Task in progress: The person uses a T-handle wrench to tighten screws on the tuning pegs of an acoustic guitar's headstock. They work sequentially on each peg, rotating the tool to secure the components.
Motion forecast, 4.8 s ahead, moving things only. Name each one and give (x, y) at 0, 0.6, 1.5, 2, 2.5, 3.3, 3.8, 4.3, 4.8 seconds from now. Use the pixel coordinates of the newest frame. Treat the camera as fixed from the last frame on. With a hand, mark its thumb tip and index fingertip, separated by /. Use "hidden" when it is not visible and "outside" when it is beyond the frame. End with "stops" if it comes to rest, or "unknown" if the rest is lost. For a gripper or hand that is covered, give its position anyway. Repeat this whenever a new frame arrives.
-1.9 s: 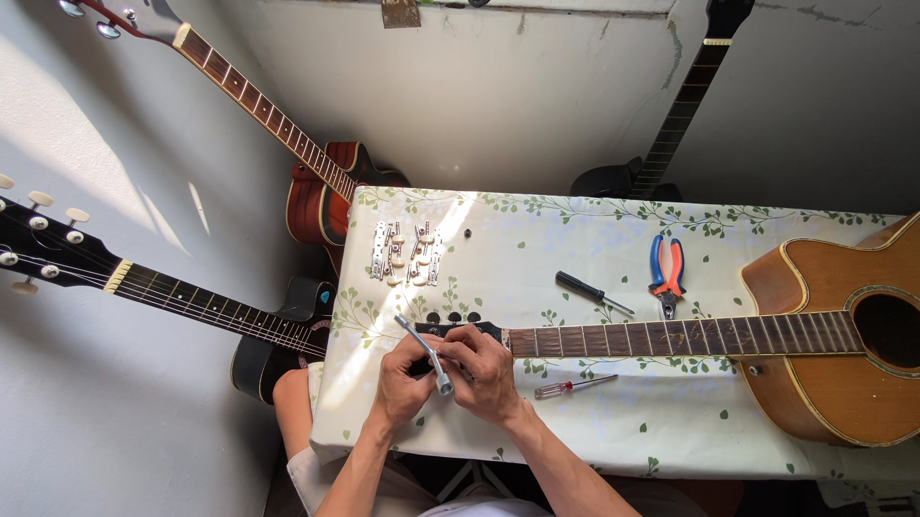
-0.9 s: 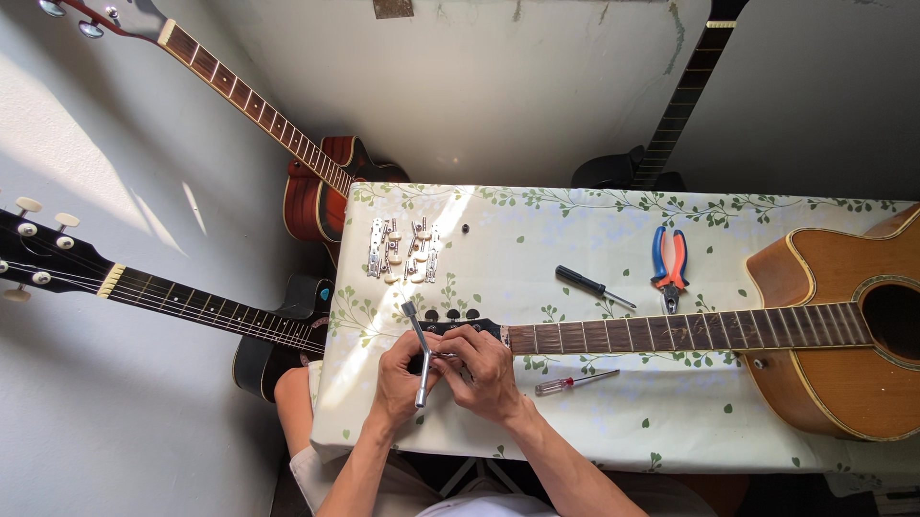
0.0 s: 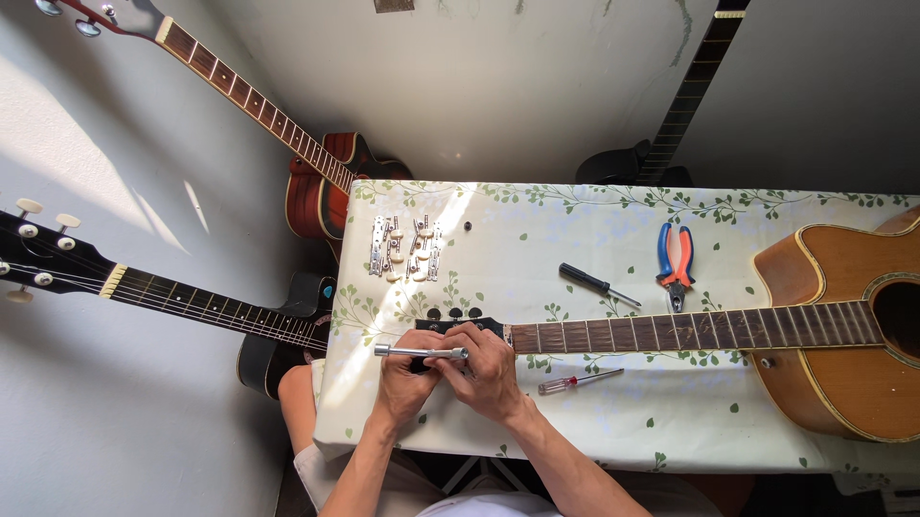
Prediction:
silver three-way socket wrench: (428, 353) (428, 353) (429, 348) (423, 343) (407, 334) stops
left hand: (451, 360)/(452, 354) (449, 358)/(448, 352) (449, 358)/(451, 352) (447, 350)/(449, 350) (431, 341)/(442, 345) (427, 337)/(439, 339) stops
right hand: (433, 354)/(436, 349) (432, 356)/(434, 352) (435, 355)/(433, 351) (440, 352)/(437, 352) (485, 367)/(475, 360) (450, 364)/(448, 366) (446, 358)/(442, 359) (456, 354)/(452, 336) (466, 333)/(459, 318)

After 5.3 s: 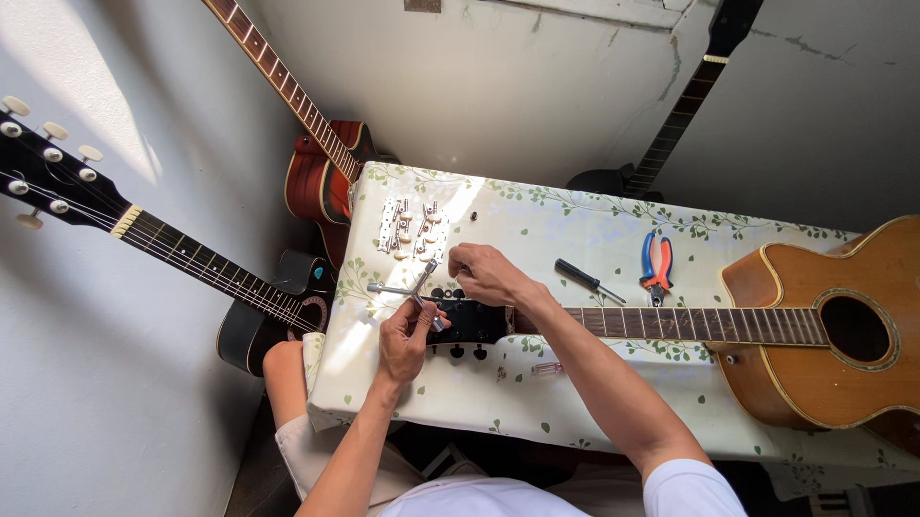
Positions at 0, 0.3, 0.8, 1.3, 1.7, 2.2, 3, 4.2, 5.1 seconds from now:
silver three-way socket wrench: (414, 293) (413, 292) (416, 296) (418, 296) (418, 297) (421, 294) (417, 299) (428, 303) (429, 308)
left hand: (433, 302)/(445, 315) (432, 301)/(442, 315) (441, 304)/(446, 306) (441, 306)/(445, 308) (442, 306)/(446, 309) (443, 306)/(442, 297) (444, 308)/(443, 307) (445, 318)/(445, 321) (451, 323)/(449, 320)
right hand: (461, 272)/(452, 274) (452, 287)/(451, 290) (458, 290)/(454, 291) (456, 274)/(454, 274) (453, 287)/(449, 283) (444, 295)/(445, 290) (459, 286)/(449, 266) (444, 329)/(449, 312) (452, 329)/(459, 313)

